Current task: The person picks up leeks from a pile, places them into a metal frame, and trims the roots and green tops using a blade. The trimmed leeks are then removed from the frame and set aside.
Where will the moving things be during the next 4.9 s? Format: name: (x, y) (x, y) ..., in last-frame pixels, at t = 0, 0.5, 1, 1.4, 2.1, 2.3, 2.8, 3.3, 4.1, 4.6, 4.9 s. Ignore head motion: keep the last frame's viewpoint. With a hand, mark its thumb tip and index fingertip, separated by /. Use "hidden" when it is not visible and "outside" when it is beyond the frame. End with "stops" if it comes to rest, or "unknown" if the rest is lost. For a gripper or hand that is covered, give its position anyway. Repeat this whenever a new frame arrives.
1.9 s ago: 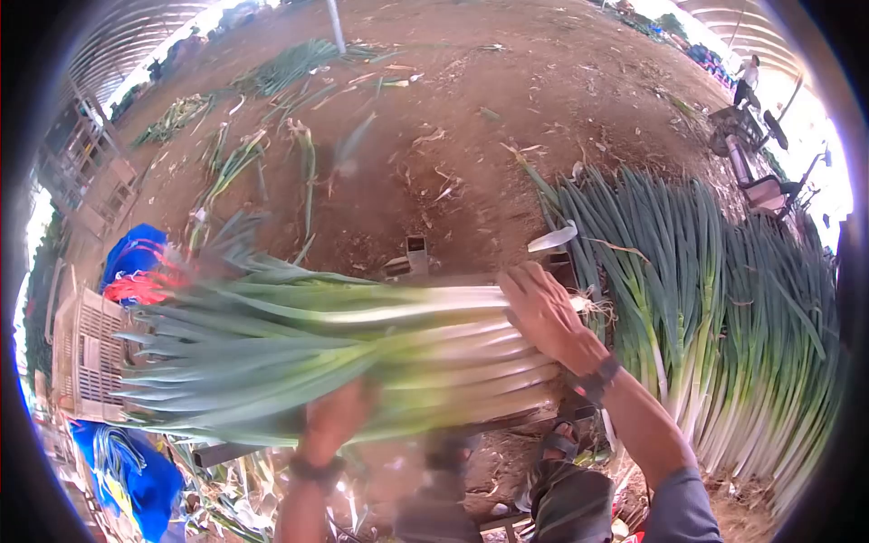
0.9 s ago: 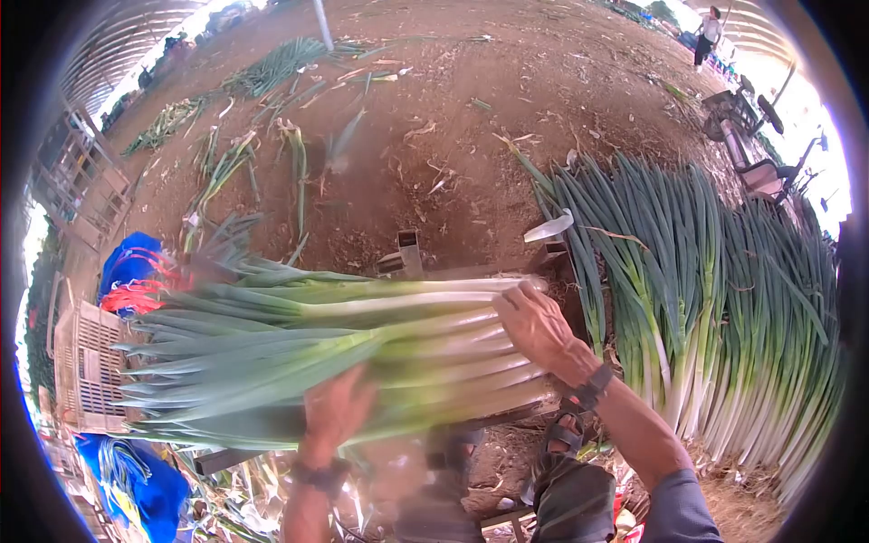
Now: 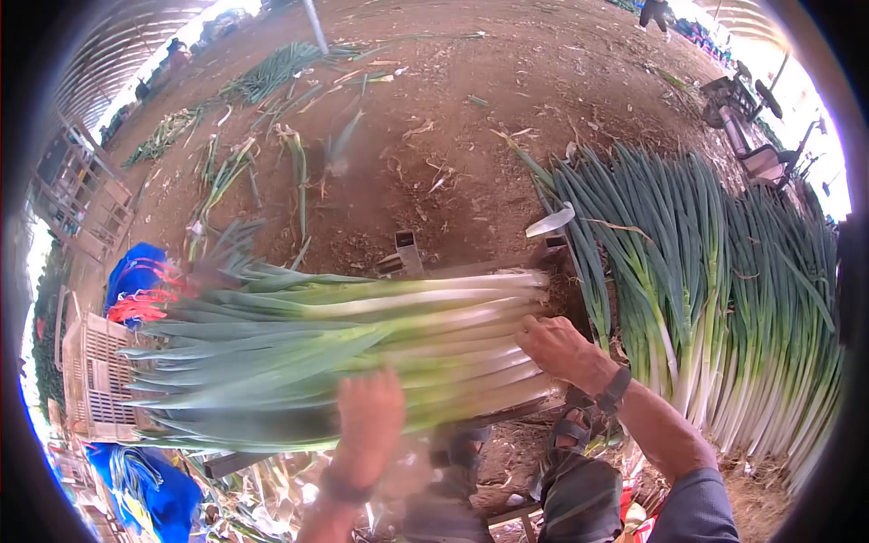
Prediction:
leek with long white stem: (386, 329) (370, 333) (369, 335) (368, 339) hidden hidden hidden hidden hidden hidden hidden
thick leek with fanned leaves: hidden hidden hidden hidden hidden hidden hidden (713, 320) (698, 298) (468, 196) (328, 299)
left hand: (390, 388)/(383, 379) (405, 369)/(403, 362) (404, 351)/(399, 327) (399, 359)/(394, 345) (387, 338)/(374, 308) (378, 337)/(365, 309) (385, 358)/(385, 332) (384, 355)/(379, 334) (387, 357)/(386, 334) (397, 360)/(388, 335) (392, 342)/(402, 336)
right hand: (535, 350)/(528, 342) (513, 323)/(507, 314) (528, 338)/(523, 337) (529, 333)/(524, 331) (532, 311)/(523, 299) (536, 314)/(526, 301) (561, 329)/(557, 311) (678, 405)/(691, 399) (689, 407)/(691, 404) (604, 372)/(610, 336) (530, 396)/(521, 355)

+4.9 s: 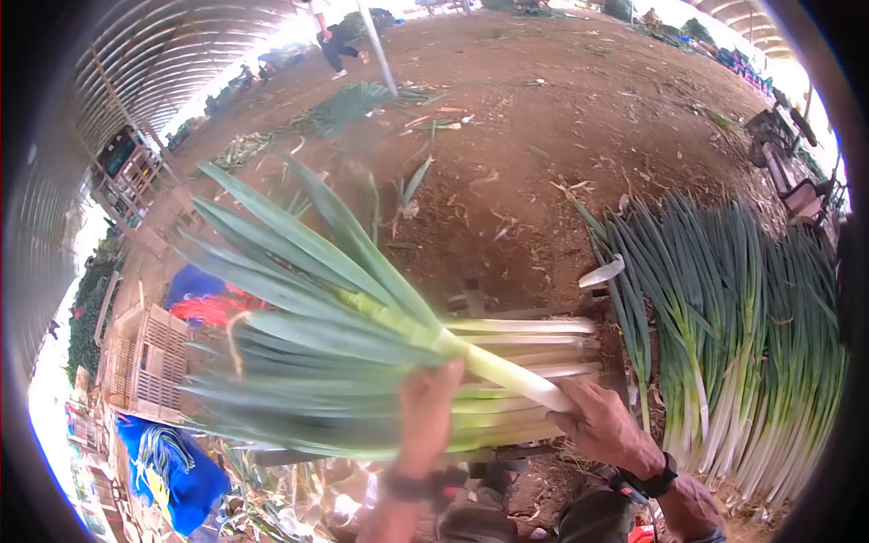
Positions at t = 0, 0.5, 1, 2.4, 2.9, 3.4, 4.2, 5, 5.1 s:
thick leek with fanned leaves: (407, 326) (413, 297) (444, 276) (380, 371) (424, 355) stops
left hand: (456, 364)/(463, 362) (431, 322)/(442, 339) (449, 319)/(447, 296) (421, 399)/(417, 388) (439, 373)/(440, 354) (443, 362)/(437, 332) (443, 365)/(444, 339) (397, 303)/(386, 310) (384, 300)/(372, 309)
right hand: (561, 420)/(557, 385) (545, 413)/(548, 386) (557, 405)/(545, 395) (498, 374)/(497, 362) (553, 355)/(543, 343) (575, 352)/(569, 344) (586, 350)/(577, 331) (581, 332)/(574, 320) (582, 333)/(575, 320)

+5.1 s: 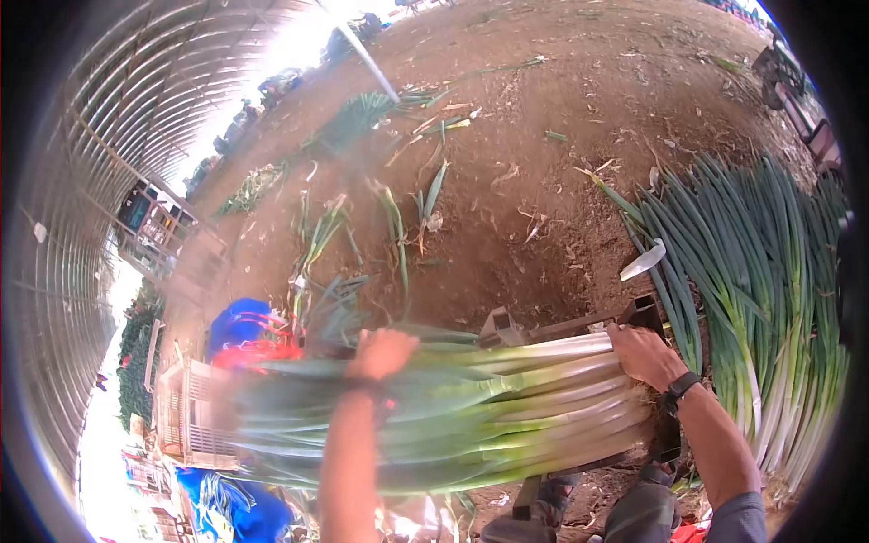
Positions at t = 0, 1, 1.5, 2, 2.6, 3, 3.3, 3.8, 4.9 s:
handful of loose green leek leaves: (401, 333) (371, 331) (362, 328) (343, 341) hidden hidden hidden hidden hidden
left hand: (415, 340)/(404, 347) (364, 380)/(362, 366) (347, 379)/(333, 364) (336, 377)/(337, 372) (338, 368)/(327, 358) (463, 410)/(462, 380) unknown
right hand: (628, 347)/(619, 333) (629, 349)/(620, 333) (631, 351)/(618, 329) (630, 352)/(618, 333) (629, 352)/(619, 337) (618, 349)/(614, 338) (628, 361)/(628, 352) (775, 445)/(779, 439) (755, 456)/(759, 453)

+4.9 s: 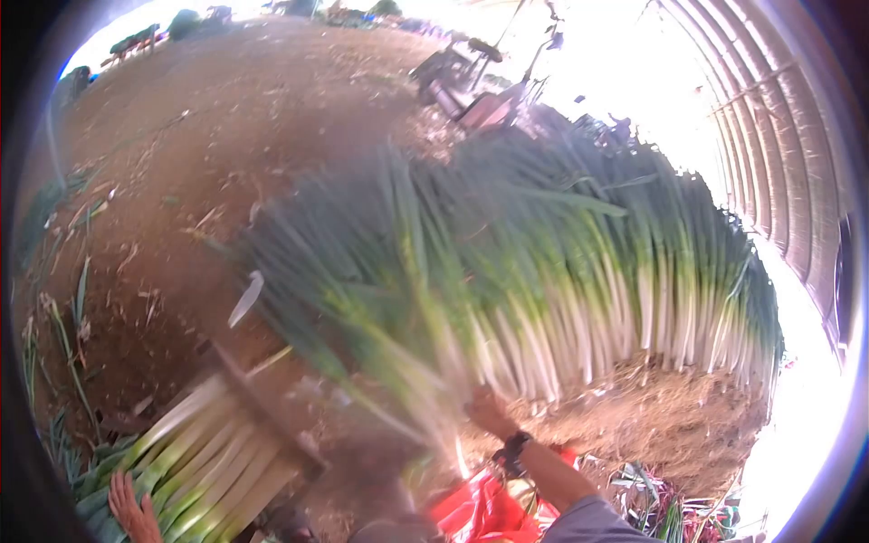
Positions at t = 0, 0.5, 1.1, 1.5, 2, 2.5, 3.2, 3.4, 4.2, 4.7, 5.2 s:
pair of leeks: (428, 312) (430, 303) (482, 322) (541, 433) (501, 473) (470, 457) (469, 457) (466, 446) (453, 445) (497, 462) (524, 441)
left hand: (140, 494)/(121, 471) (142, 493)/(125, 469) (139, 475)/(129, 450) (419, 443)/(388, 411) (468, 453)/(458, 446) (463, 460)/(450, 451) (454, 464)/(456, 462) (453, 462)/(454, 460) (443, 461)/(439, 458) (449, 453)/(442, 450) (459, 460)/(455, 461)
right hand: (467, 405)/(471, 400) (457, 403)/(456, 400) (502, 420)/(483, 410) (513, 500)/(501, 500) outside/(500, 542) (482, 455)/(486, 428) (589, 361)/(585, 359) (492, 386)/(492, 363) (499, 480)/(497, 456) outside/(502, 533) (548, 521)/(549, 505)

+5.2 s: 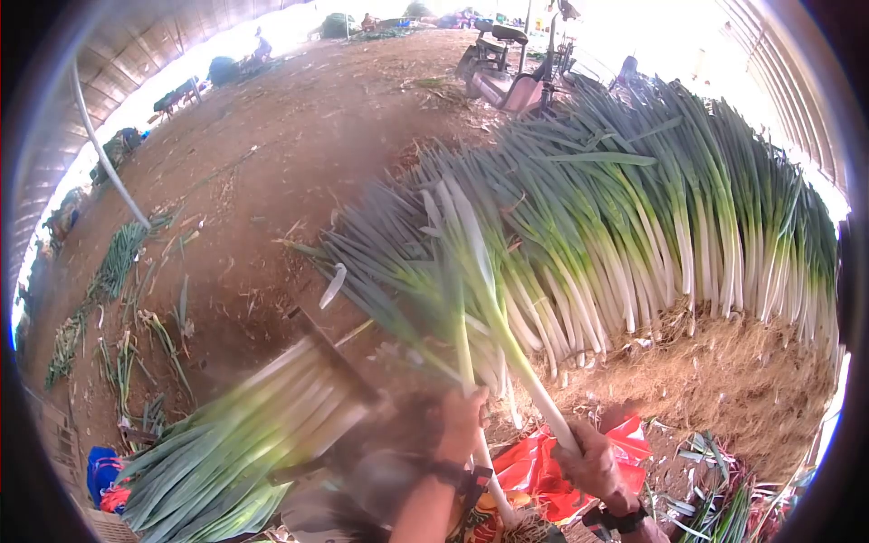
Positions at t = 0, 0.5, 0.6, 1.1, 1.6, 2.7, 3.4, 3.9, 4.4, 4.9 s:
pair of leeks: (479, 333) (476, 346) (470, 351) (461, 358) (418, 345) (184, 425) (212, 422) (215, 419) (222, 411) (222, 411)
left hand: (484, 389)/(483, 392) (478, 388)/(482, 390) (479, 385)/(483, 387) (480, 390)/(483, 390) (434, 347)/(435, 349) (154, 415)/(155, 408) (214, 417)/(205, 409) (212, 419)/(197, 400) stops
right hand: (553, 452)/(559, 437) (543, 454)/(547, 440) (532, 462)/(539, 446) (492, 502)/(505, 463) (503, 502)/(519, 453) (281, 361)/(257, 343) (302, 346)/(293, 340) (302, 345)/(293, 340) (298, 343)/(290, 339) (435, 365)/(435, 360)

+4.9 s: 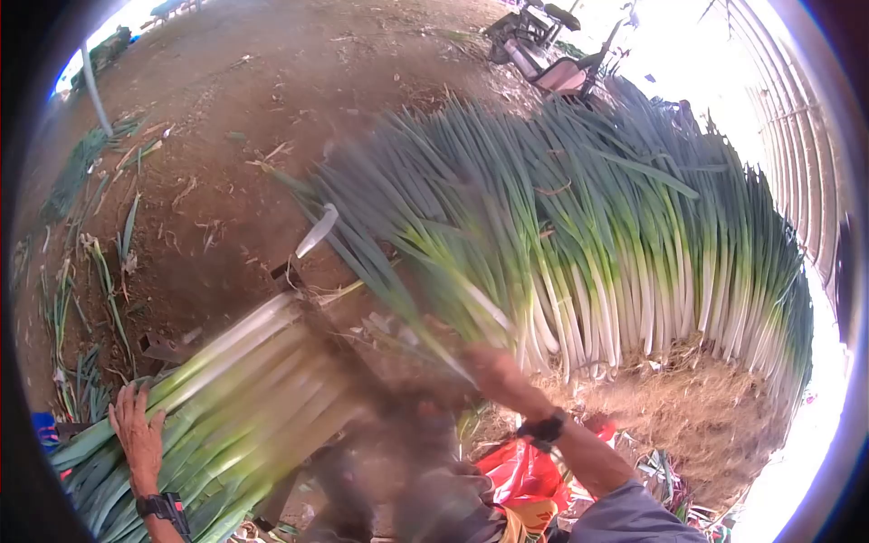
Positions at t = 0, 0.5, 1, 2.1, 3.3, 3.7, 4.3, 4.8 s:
leeks with slim white stems: hidden hidden hidden (569, 267) (569, 267) (569, 267) (534, 260) (656, 331)
left hand: (155, 420)/(140, 389) (190, 440)/(175, 412) (189, 437)/(175, 409) (184, 435)/(170, 409) (188, 437)/(172, 409) (188, 438)/(172, 409) (198, 439)/(177, 411) (454, 391)/(418, 343)
right hand: (466, 366)/(467, 359) (535, 361)/(542, 356) (507, 377)/(518, 369) (587, 339)/(594, 332) (587, 348)/(584, 346) (555, 352)/(558, 347) (558, 357)/(557, 342) (581, 436)/(575, 434)

